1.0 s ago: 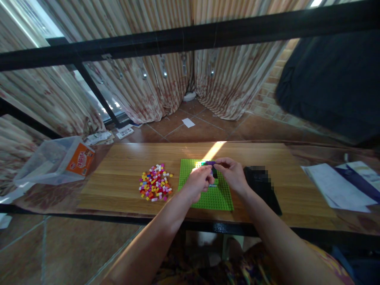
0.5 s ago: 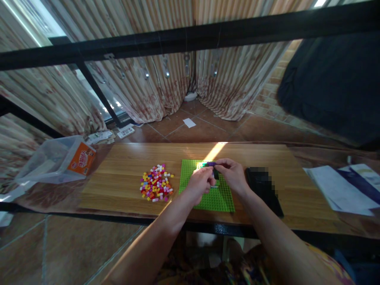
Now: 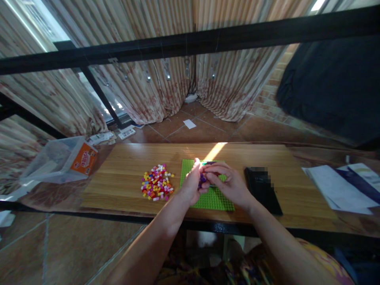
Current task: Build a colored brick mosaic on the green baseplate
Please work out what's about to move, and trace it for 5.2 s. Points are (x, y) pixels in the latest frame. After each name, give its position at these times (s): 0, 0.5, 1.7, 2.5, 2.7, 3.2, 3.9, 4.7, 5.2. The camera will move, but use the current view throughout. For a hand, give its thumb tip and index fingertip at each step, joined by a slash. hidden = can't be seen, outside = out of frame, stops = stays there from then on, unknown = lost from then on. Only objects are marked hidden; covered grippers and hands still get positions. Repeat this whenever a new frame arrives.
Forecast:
left hand: (200, 158)/(213, 170) (208, 162)/(214, 171) (215, 171)/(216, 168) (198, 164)/(207, 169) (194, 162)/(206, 167) (198, 160)/(208, 166) unknown
right hand: (210, 175)/(204, 172) (213, 173)/(210, 172) (214, 165)/(213, 164) (218, 164)/(218, 162) (216, 168)/(213, 166) (207, 179)/(201, 177) (211, 171)/(209, 168) (220, 164)/(217, 164) (217, 167)/(214, 164)

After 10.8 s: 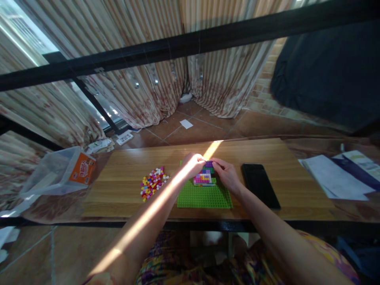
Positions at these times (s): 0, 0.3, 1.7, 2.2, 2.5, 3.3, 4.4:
left hand: (205, 164)/(204, 169) (203, 159)/(202, 164) (207, 180)/(205, 188) (209, 184)/(209, 185) (206, 176)/(207, 178) (203, 168)/(201, 168) (203, 164)/(201, 170)
right hand: (213, 164)/(208, 163) (217, 161)/(211, 158) (208, 184)/(205, 185) (209, 186)/(203, 166) (212, 180)/(208, 164) (220, 173)/(214, 166) (219, 173)/(214, 169)

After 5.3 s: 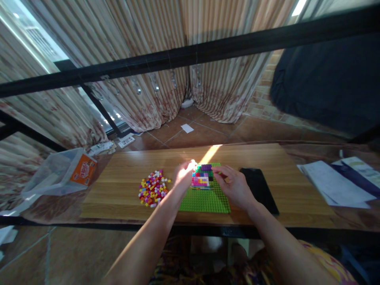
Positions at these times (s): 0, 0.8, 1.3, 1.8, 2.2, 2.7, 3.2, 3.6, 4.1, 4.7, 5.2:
small purple brick: hidden (203, 183) (224, 168) (218, 173) (217, 170) (211, 169) (204, 171) hidden hidden hidden hidden
left hand: (196, 161)/(198, 170) (193, 164)/(209, 168) (194, 177)/(195, 177) (191, 188)/(189, 180) (194, 191)/(193, 182) (194, 191)/(191, 182) stops
right hand: (217, 175)/(211, 172) (204, 186)/(201, 185) (225, 170)/(222, 168) (218, 175)/(216, 174) (217, 172)/(215, 171) (214, 172)/(211, 171) (206, 173)/(204, 172) (203, 174)/(204, 171) stops

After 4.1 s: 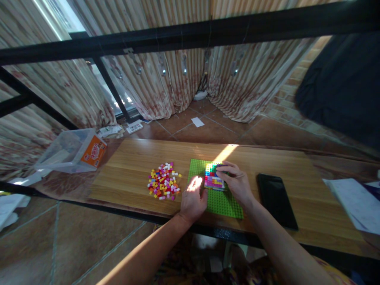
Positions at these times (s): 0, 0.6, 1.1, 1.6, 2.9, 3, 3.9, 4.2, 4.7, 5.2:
small red brick: hidden hidden hidden hidden (183, 171) (195, 181) (226, 171) (220, 158) (216, 164) (215, 165)
left hand: (204, 190)/(203, 179) (204, 190)/(203, 179) (203, 191)/(204, 180) (150, 179)/(147, 171) (167, 191)/(160, 172) (166, 190)/(160, 172) (164, 188)/(159, 172) stops
right hand: (217, 173)/(218, 170) (217, 172)/(218, 171) (217, 174)/(218, 172) (188, 169)/(184, 166) (183, 174)/(180, 172) (186, 177)/(185, 173) (225, 172)/(226, 169) (222, 161)/(219, 162) (218, 164)/(216, 167) (217, 164)/(219, 168)

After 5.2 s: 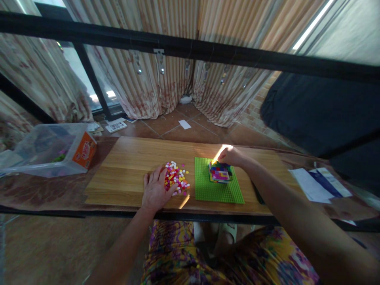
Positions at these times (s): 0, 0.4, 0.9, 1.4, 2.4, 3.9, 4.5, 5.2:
small red brick: hidden hidden (184, 194) (200, 178) (218, 161) hidden hidden hidden
small red brick: hidden hidden hidden hidden hidden (184, 167) (218, 157) (218, 163)
left hand: (175, 184)/(168, 170) (175, 183)/(168, 170) (169, 181)/(167, 170) (166, 179)/(164, 170) stops
right hand: (219, 161)/(222, 163) (219, 161)/(222, 165) (186, 196)/(185, 196) (201, 177)/(198, 179) (218, 161)/(217, 162) (185, 166)/(183, 170) (219, 157)/(216, 155) (217, 162)/(215, 162)

